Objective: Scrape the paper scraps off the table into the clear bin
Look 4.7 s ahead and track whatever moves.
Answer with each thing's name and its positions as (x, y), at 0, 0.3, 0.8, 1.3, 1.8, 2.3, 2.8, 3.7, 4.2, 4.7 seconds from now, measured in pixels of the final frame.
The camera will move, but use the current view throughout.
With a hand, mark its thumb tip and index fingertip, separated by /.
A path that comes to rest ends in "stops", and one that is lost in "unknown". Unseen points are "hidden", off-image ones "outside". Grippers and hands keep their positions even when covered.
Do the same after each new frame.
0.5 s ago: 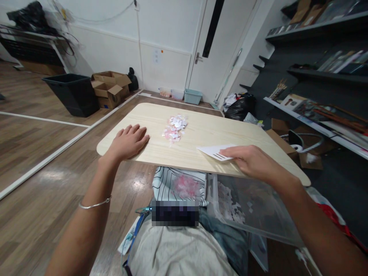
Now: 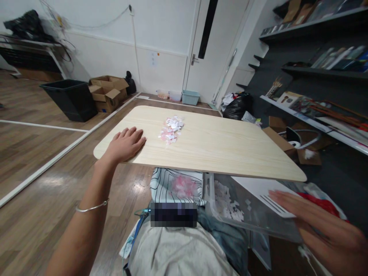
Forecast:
white slotted plastic scraper card: (225, 163) (233, 172) (184, 148) (194, 157) (214, 164) (219, 169) (242, 165) (216, 177) (217, 164) (218, 167)

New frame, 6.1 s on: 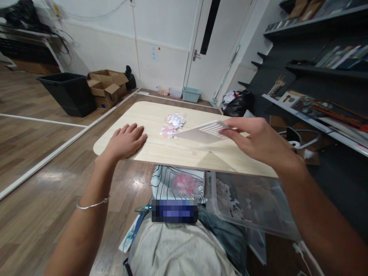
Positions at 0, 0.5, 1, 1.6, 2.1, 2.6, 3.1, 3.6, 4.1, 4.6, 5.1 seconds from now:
white slotted plastic scraper card: (204, 133) (200, 155) (225, 150) (221, 150) (230, 163) (265, 178) (257, 179) (256, 175) (241, 152) (222, 161) (215, 160)
right hand: (217, 131)/(211, 132) (219, 159)/(201, 160) (249, 158)/(227, 155) (241, 157)/(223, 153) (250, 172)/(229, 168) (294, 191)/(270, 183) (285, 190)/(255, 186) (279, 195)/(251, 188) (262, 154)/(245, 142) (218, 141)/(210, 140) (212, 143)/(207, 139)

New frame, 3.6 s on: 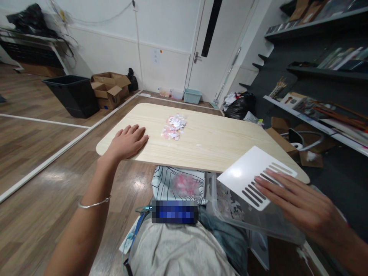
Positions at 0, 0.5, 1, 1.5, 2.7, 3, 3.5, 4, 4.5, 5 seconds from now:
white slotted plastic scraper card: (256, 176) (242, 153) (223, 162) (216, 160) (231, 156) stops
left hand: (145, 135)/(145, 130) (146, 135)/(145, 130) (145, 135)/(145, 130) (145, 135)/(145, 130) (171, 182)/(172, 182) (172, 178)/(172, 180) (172, 176)/(175, 174) (176, 180)/(176, 183) (227, 196)/(225, 189) (188, 157)/(180, 168)
right hand: (280, 197)/(251, 189) (263, 154)/(245, 143) (219, 142)/(211, 141) (213, 144)/(208, 140) (225, 142)/(223, 141) (228, 143)/(223, 141) stops

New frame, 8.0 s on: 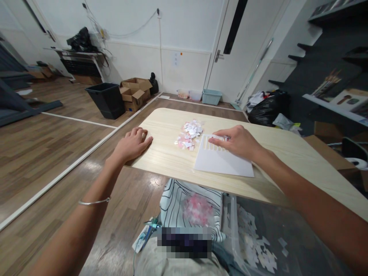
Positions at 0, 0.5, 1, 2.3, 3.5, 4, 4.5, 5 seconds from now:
left hand: (151, 137)/(146, 133) (151, 137)/(146, 134) (151, 136)/(147, 134) (143, 127)/(139, 136) stops
right hand: (206, 137)/(210, 139) (209, 135)/(209, 138) (205, 137)/(206, 143) (208, 138)/(214, 143) (215, 135)/(219, 142) (212, 135)/(215, 140) (210, 138)/(215, 143) (209, 139)/(210, 142)

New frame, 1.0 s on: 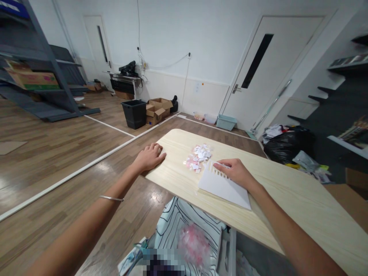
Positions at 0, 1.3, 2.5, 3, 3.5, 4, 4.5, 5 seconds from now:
white slotted plastic scraper card: (224, 186) (228, 184) (231, 183) (230, 181) (229, 183) (227, 187) (229, 193) (224, 188)
left hand: (164, 153)/(161, 150) (159, 144)/(154, 150) stops
right hand: (211, 164)/(211, 169) (214, 166)/(220, 171) (220, 163)/(225, 170) (218, 163)/(221, 168) (216, 165)/(221, 171) (214, 167)/(215, 169) (214, 176)/(211, 172) (213, 173)/(210, 169)

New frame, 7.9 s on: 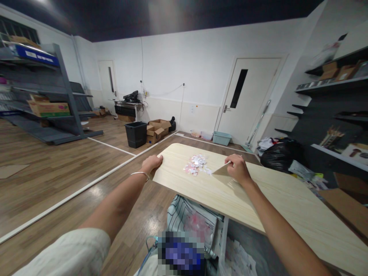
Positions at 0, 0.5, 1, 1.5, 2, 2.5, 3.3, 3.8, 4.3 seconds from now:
white slotted plastic scraper card: (224, 169) (226, 171) (228, 172) (228, 170) (223, 168) (222, 162) (222, 160) (224, 163) (226, 170)
right hand: (229, 164)/(223, 165) (230, 165)/(227, 167) (230, 163)/(230, 167) (232, 162)/(230, 166) (227, 162)/(224, 165) (228, 159)/(223, 160) (230, 155)/(227, 156) (230, 157)/(229, 159) (228, 160)/(228, 163)

